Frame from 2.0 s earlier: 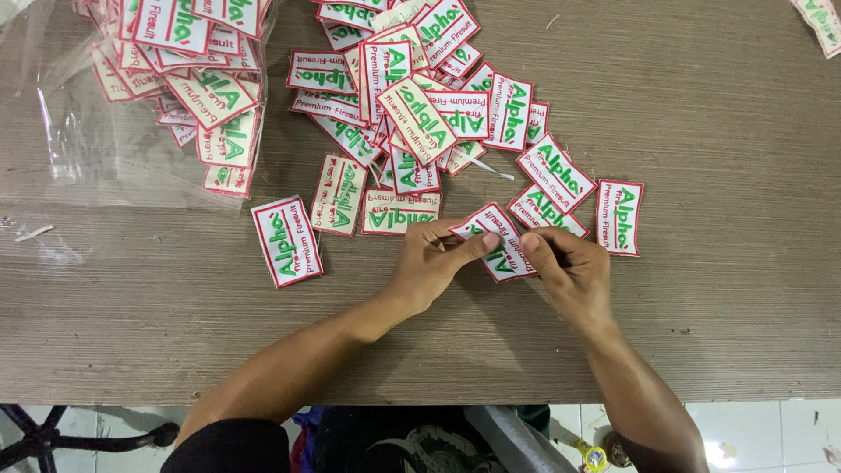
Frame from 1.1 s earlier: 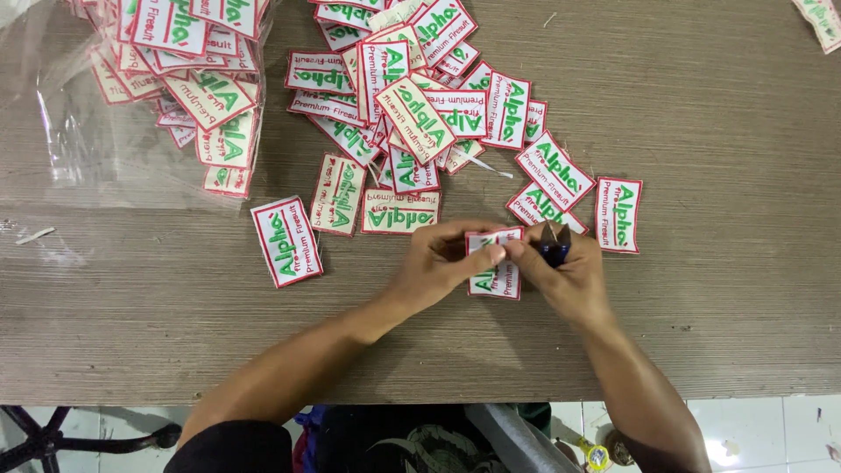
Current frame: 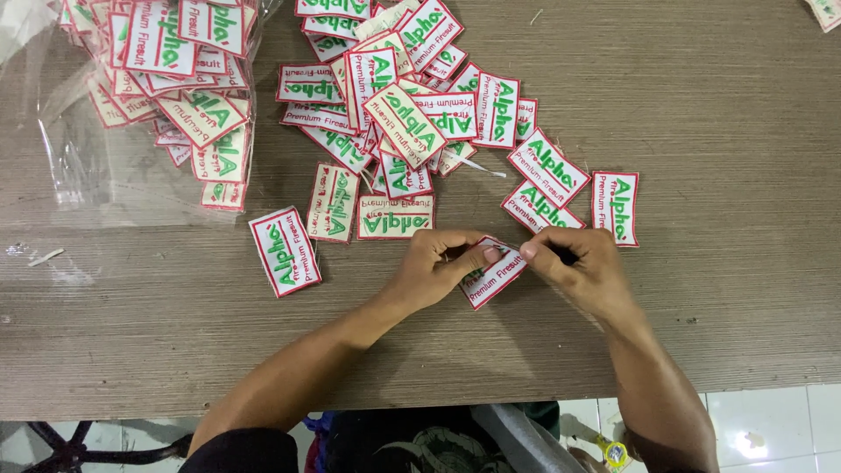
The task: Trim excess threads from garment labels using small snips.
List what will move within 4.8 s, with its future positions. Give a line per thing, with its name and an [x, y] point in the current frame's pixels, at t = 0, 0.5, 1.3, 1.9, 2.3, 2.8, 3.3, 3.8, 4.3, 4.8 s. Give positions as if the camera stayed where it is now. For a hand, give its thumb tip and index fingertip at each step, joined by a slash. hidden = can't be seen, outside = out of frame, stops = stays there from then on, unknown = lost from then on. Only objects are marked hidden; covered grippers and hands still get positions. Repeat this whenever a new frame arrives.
blue-handled thread snips: [557, 251] [574, 233] [599, 205] [525, 224] [534, 225] [528, 232] [563, 221] [581, 209] [519, 227] [529, 228]
white Alpha label with red border: [490, 272] [489, 270] [526, 189] [518, 202] [522, 207] [523, 211] [505, 231] [514, 217] [519, 206] [519, 214]
left hand: [501, 249]/[503, 246] [497, 247]/[498, 244] [494, 230]/[495, 221] [492, 224]/[489, 212] [493, 225]/[490, 213] [492, 229]/[491, 216] [474, 210]/[470, 202] [486, 225]/[482, 212] [490, 226]/[489, 208] [484, 229]/[485, 215]
right hand: [524, 249]/[526, 268] [531, 240]/[534, 267] [565, 191]/[564, 199] [509, 225]/[537, 209] [513, 229]/[538, 214] [510, 230]/[527, 220] [520, 218]/[524, 221] [552, 205]/[564, 203] [504, 228]/[531, 218] [508, 226]/[528, 217]

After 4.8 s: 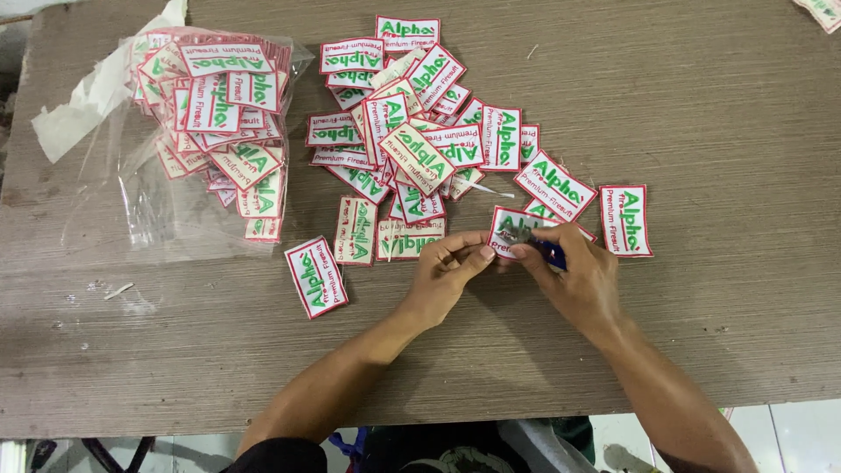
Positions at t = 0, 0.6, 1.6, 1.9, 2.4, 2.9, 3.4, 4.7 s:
blue-handled thread snips: [540, 247] [540, 254] [530, 243] [535, 244] [543, 250] [535, 253] [528, 253] [570, 223]
white Alpha label with red border: [528, 234] [529, 236] [506, 262] [502, 264] [496, 268] [492, 267] [491, 267] [523, 236]
left hand: [495, 250]/[496, 237] [496, 253]/[481, 209] [501, 245]/[499, 232] [501, 245]/[500, 232] [493, 245]/[498, 239] [494, 242]/[496, 238] [495, 244]/[499, 237] [518, 274]/[514, 251]
right hand: [519, 246]/[538, 236] [517, 255]/[539, 244] [520, 248]/[541, 233] [519, 246]/[542, 234] [523, 246]/[543, 233] [514, 254]/[540, 242] [506, 254]/[531, 243] [547, 217]/[550, 235]

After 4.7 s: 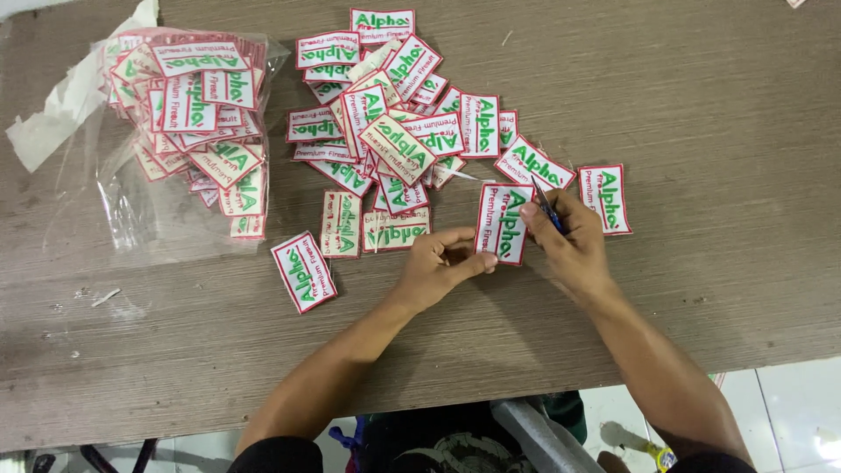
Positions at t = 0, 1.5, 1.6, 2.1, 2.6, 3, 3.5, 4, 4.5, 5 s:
blue-handled thread snips: [548, 208] [591, 157] [558, 168] [534, 214] [524, 215] [516, 217] [506, 219] [513, 217] [562, 206] [535, 227]
white Alpha label with red border: [503, 223] [677, 92] stops
white Alpha label with red border: [603, 198] [517, 159] [490, 167] [471, 233] [470, 242] [472, 244] [473, 243] [481, 246] [517, 200] [492, 229]
left hand: [498, 261]/[494, 238] [451, 213]/[474, 198] [450, 211]/[469, 189] [469, 217]/[473, 188] [477, 220]/[473, 208] [481, 221]/[478, 212] [480, 221]/[481, 209] [482, 220]/[481, 206] [515, 265]/[515, 256] [438, 223]/[472, 212]
right hand: [525, 203]/[529, 220] [561, 156]/[565, 168] [529, 172]/[536, 181] [508, 215]/[515, 228] [504, 220]/[498, 236] [511, 212]/[506, 234] [499, 225]/[521, 221] [508, 220]/[523, 219] [539, 198]/[538, 210] [512, 221]/[519, 226]

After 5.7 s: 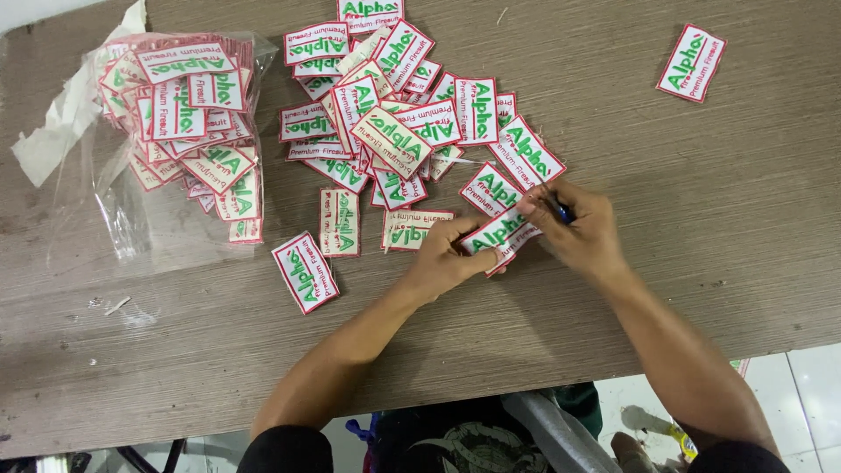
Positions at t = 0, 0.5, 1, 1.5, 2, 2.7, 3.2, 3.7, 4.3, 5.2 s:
blue-handled thread snips: [557, 206] [516, 197] [526, 200] [526, 212] [530, 209] [554, 221] [513, 208] [512, 212] stops
white Alpha label with red border: [502, 236] [475, 205] [479, 203] [481, 205] [480, 206] [507, 247] [494, 219] [499, 215] [500, 213] [497, 221]
left hand: [502, 256]/[503, 236] [491, 219]/[482, 208] [482, 214]/[479, 210] [498, 211]/[493, 208] [491, 214]/[487, 210] [497, 237]/[494, 221] [470, 205]/[474, 198] [477, 207]/[481, 196] [474, 204]/[479, 190] [477, 203]/[485, 197]
right hand: [522, 202]/[529, 204] [514, 204]/[520, 181] [513, 208]/[527, 186] [516, 217]/[531, 197] [517, 212]/[531, 198] [521, 225]/[520, 215] [503, 219]/[524, 202] [498, 219]/[523, 205] [501, 218]/[525, 209] [502, 223]/[522, 212]

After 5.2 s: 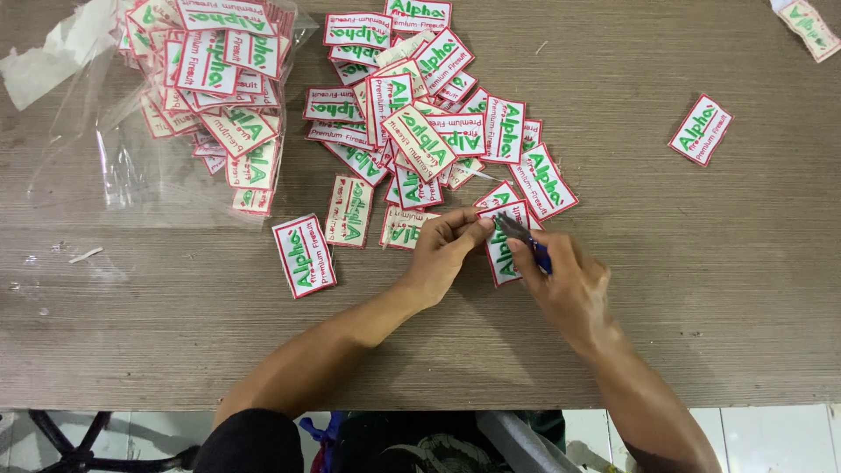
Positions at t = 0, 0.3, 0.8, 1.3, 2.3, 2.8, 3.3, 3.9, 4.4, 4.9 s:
blue-handled thread snips: [526, 239] [533, 238] [536, 236] [536, 243] [572, 240] [550, 236] [542, 239] [545, 244] [546, 245] [556, 247]
white Alpha label with red border: [509, 242] [508, 238] [509, 241] [508, 244] [525, 230] [522, 216] [519, 209] [518, 211] [525, 211] [527, 209]
left hand: [493, 221]/[500, 217] [491, 221]/[497, 209] [502, 222]/[503, 193] [500, 226]/[497, 191] [514, 245]/[518, 221] [513, 240]/[516, 232] [505, 238]/[515, 231] [504, 239]/[514, 229] [506, 240]/[506, 210] [505, 236]/[502, 203]
right hand: [513, 245]/[534, 238] [520, 242]/[545, 236] [523, 238]/[547, 234] [521, 243]/[546, 235] [547, 226]/[546, 236] [535, 241]/[561, 226] [528, 239]/[554, 234] [524, 243]/[547, 236] [526, 247]/[549, 235] [538, 242]/[557, 238]

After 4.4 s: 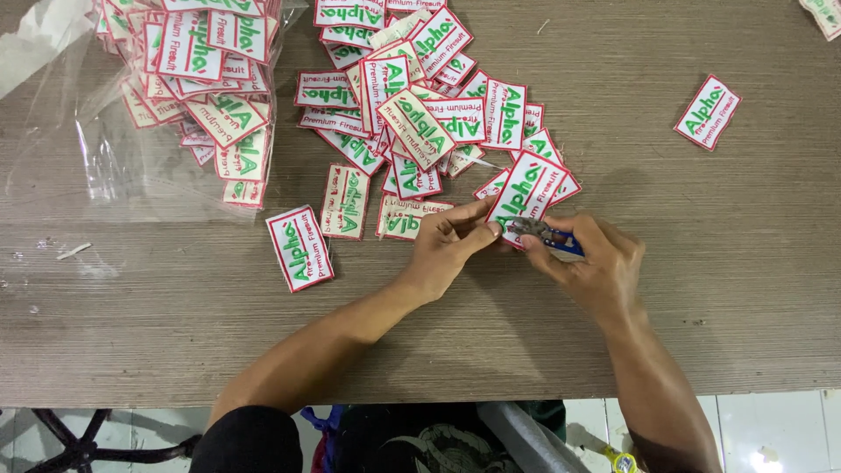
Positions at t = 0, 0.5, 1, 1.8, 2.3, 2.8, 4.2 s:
blue-handled thread snips: [547, 234] [557, 235] [550, 239] [533, 279] [548, 234] [554, 231] [549, 237]
right hand: [527, 236]/[551, 223] [539, 231]/[559, 226] [527, 235]/[553, 228] [517, 256]/[520, 242] [532, 230]/[553, 230] [532, 228]/[563, 223] [524, 238]/[552, 232]

